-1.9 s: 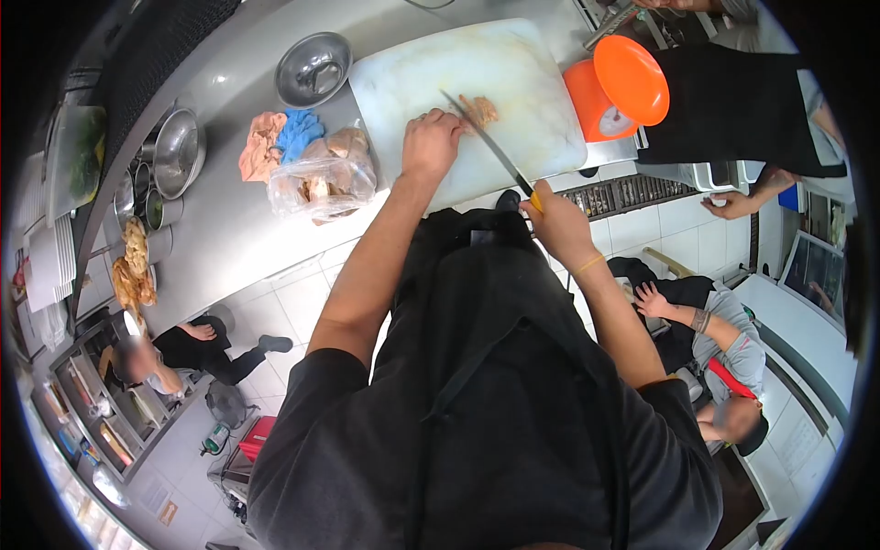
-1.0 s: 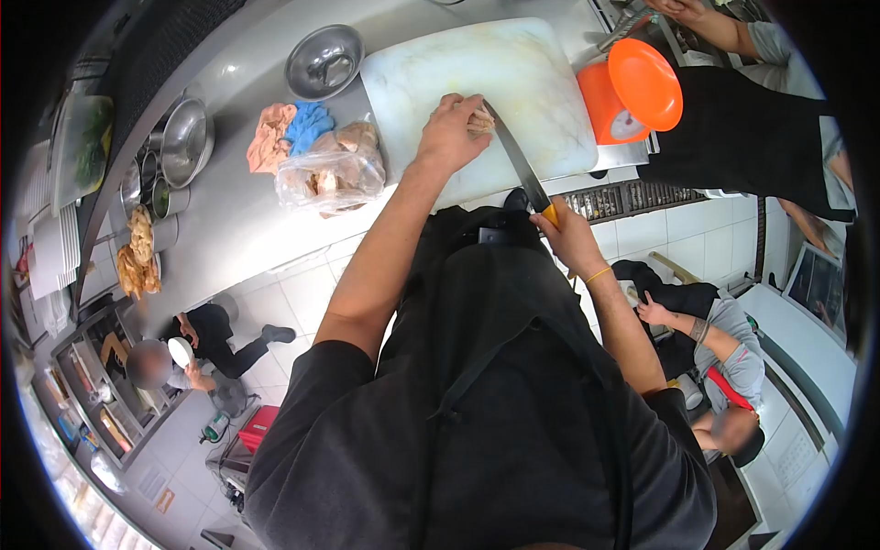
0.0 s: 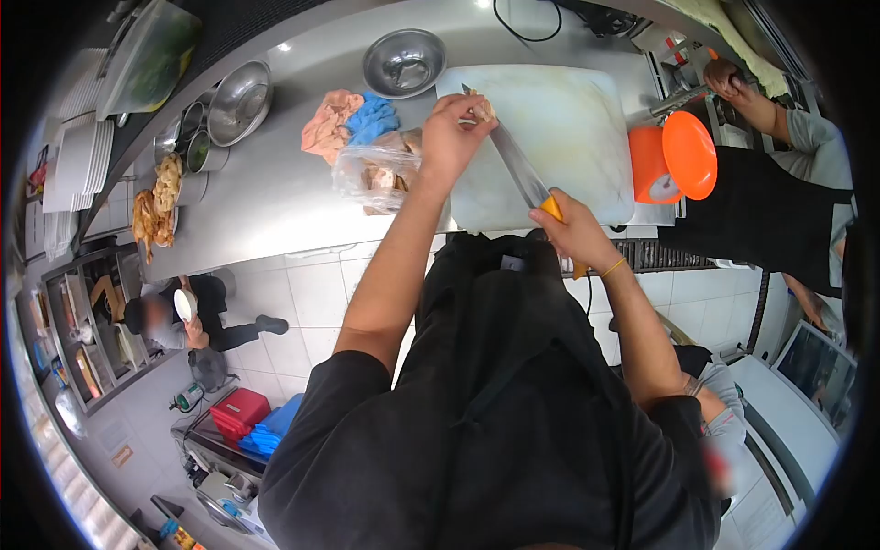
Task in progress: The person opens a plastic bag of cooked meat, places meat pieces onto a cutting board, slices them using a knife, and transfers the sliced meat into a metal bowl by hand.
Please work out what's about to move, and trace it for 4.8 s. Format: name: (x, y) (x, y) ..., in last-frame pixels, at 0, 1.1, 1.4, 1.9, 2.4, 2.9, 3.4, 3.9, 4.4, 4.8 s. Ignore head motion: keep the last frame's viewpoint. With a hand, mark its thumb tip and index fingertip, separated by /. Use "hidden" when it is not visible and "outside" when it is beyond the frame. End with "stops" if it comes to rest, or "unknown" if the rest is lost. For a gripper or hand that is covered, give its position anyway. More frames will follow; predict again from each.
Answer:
yellow-handled knife: (529, 179) (558, 184) (534, 207) (555, 178) (588, 208) (579, 208) (575, 200) (568, 202) (574, 196) (558, 190)
pale cut meat pieces: (481, 110) (512, 145) (501, 135) (501, 135) (539, 152) (539, 144) (524, 142) stops
clear plastic bag of meat: (378, 170) (378, 170) (378, 170) (399, 169) (388, 170) stops
left hand: (496, 124)/(486, 100) (515, 168)/(495, 125) (479, 168)/(472, 147) (399, 184)/(375, 177) (530, 162)/(545, 142) (544, 165)/(542, 148) (541, 165)/(542, 153) stops
right hand: (533, 213)/(547, 213) (569, 228)/(585, 224) (557, 253)/(573, 246) (573, 215)/(588, 215) (591, 253)/(604, 258) (586, 257)/(599, 261) (589, 254)/(603, 256) (579, 254)/(594, 254) (591, 252)/(605, 249) (570, 241)/(584, 239)

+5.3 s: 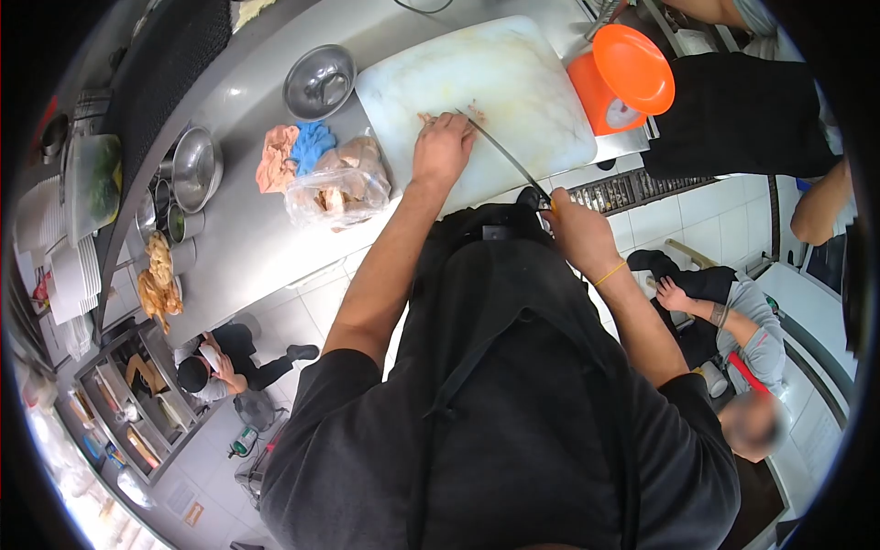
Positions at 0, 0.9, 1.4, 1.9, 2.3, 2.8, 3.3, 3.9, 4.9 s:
yellow-handled knife: (514, 162) (496, 157) (485, 147) (461, 123) (452, 119) (450, 121) (452, 136) (439, 127) (458, 132)
left hand: (470, 136)/(465, 125) (468, 139)/(462, 126) (465, 138)/(458, 131) (461, 141)/(455, 136) (457, 140)/(452, 135) (451, 143)/(449, 137) (446, 146)/(447, 141) (442, 145)/(440, 141) (445, 139)/(443, 131)
right hand: (546, 215)/(562, 208) (523, 208)/(538, 200) (509, 191)/(527, 183) (480, 159)/(497, 150) (469, 157)/(488, 147) (469, 161)/(484, 151) (477, 179)/(492, 171) (461, 173)/(477, 162) (486, 171)/(502, 159)

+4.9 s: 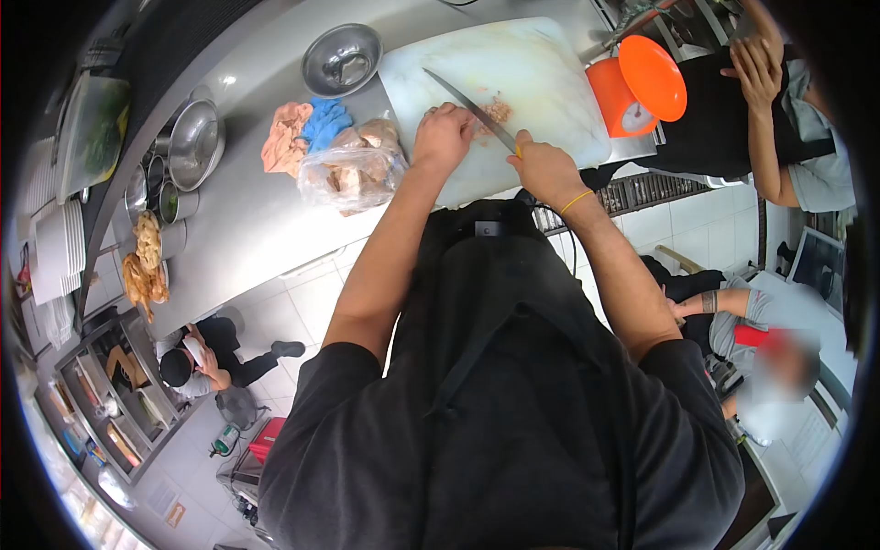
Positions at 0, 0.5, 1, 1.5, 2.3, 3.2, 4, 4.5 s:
yellow-handled knife: (485, 120) (477, 122) (469, 111) (470, 115) (473, 128) (466, 125) (459, 122) (491, 107)
left hand: (469, 126)/(468, 118) (471, 146)/(468, 129) (471, 144)/(469, 131) (470, 147)/(468, 134) (471, 148)/(464, 137) (464, 147)/(460, 137) stops
right hand: (511, 160)/(526, 149) (502, 165)/(515, 158) (505, 149)/(507, 144) (501, 153)/(503, 145) (490, 158)/(490, 155) (483, 167)/(489, 154) (474, 170)/(487, 156) (509, 157)/(524, 143)

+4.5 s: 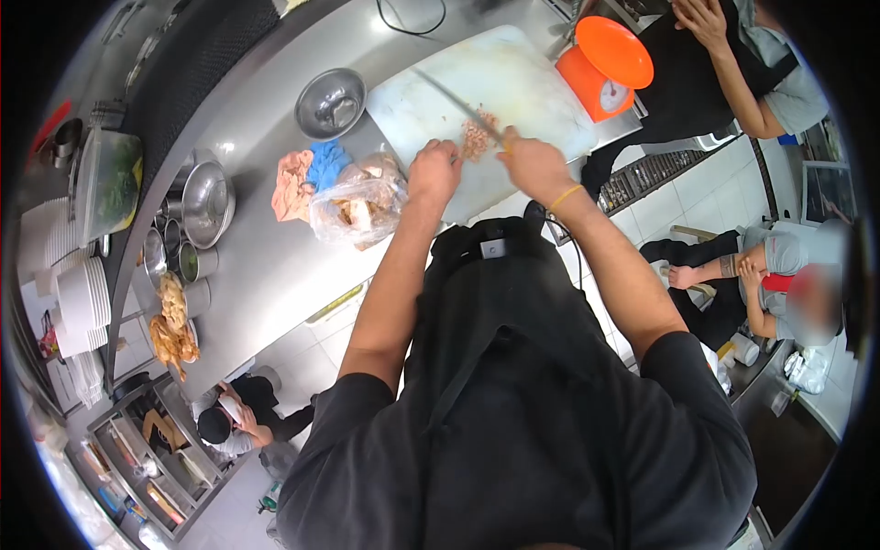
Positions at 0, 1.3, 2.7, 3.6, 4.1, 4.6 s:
yellow-handled knife: (474, 117) (523, 177) (481, 179) (470, 177) (421, 163) (402, 174)
pale cut meat pieces: (477, 136) (476, 133) (445, 137) (426, 126) hidden hidden
left hand: (456, 162)/(453, 155) (505, 142)/(483, 114) (472, 130)/(467, 116) (451, 117)/(450, 103) (391, 86)/(388, 68) (367, 111)/(362, 99)
right hand: (502, 159)/(513, 144) (527, 207)/(532, 213) (479, 211)/(490, 210) (463, 208)/(475, 201) (420, 202)/(430, 182) (405, 209)/(422, 195)

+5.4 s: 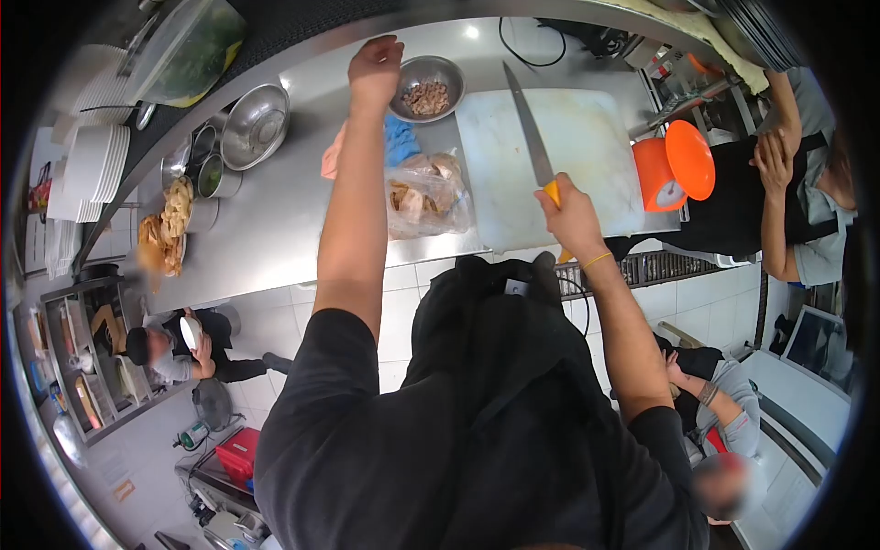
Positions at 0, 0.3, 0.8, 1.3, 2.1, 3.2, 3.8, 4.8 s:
yellow-handled knife: (538, 154) (554, 176) (553, 172) (555, 172) (557, 175) (568, 187) (566, 199) (560, 197)
golden-brown meat piece: hidden hidden hidden hidden (420, 185) (539, 190) (548, 203) (544, 205)
left hand: (399, 45)/(394, 40) (384, 127)/(382, 118) (431, 209)/(400, 194) (410, 194)/(400, 180) (403, 183)/(406, 164) (531, 191)/(524, 188) (547, 197)/(550, 183) (545, 199)/(541, 181)
right hand: (539, 193)/(555, 191) (555, 210)/(569, 204) (554, 208)/(570, 205) (555, 208)/(571, 205) (556, 210)/(573, 205) (570, 219)/(584, 217) (574, 241)/(586, 238) (565, 239)/(578, 238)

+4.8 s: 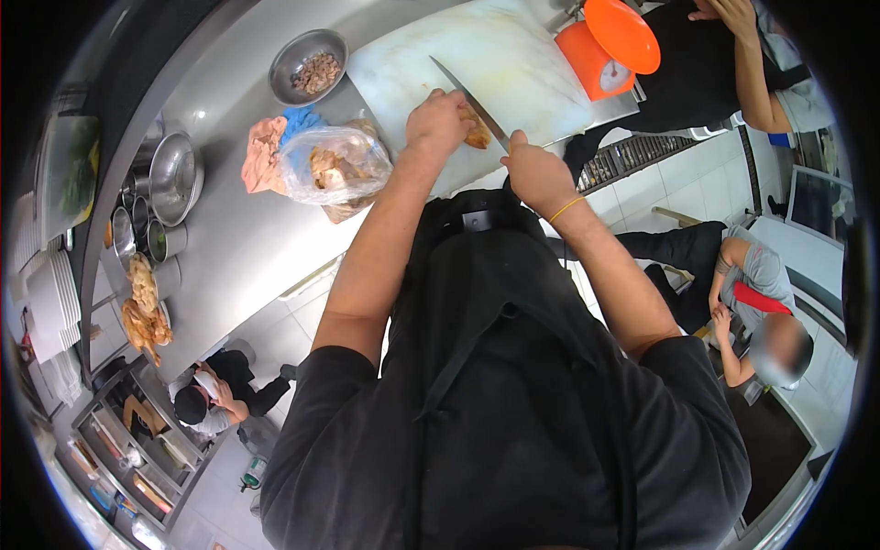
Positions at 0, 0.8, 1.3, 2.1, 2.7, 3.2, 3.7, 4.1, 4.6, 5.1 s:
yellow-handled knife: (484, 117) (477, 106) (479, 112) (467, 111) (465, 113) (465, 118) (468, 125) (465, 125) (462, 114) (474, 123)
left hand: (472, 124)/(461, 107) (472, 124)/(460, 108) (467, 127)/(457, 110) (464, 130)/(456, 115) stops
right hand: (505, 158)/(520, 153) (501, 148)/(515, 139) (502, 155)/(516, 148) (488, 159)/(503, 152) (487, 162)/(502, 156) (486, 170)/(502, 162) (488, 173)/(506, 166) (486, 178)/(503, 167) (481, 158)/(497, 148) (498, 166)/(515, 152)

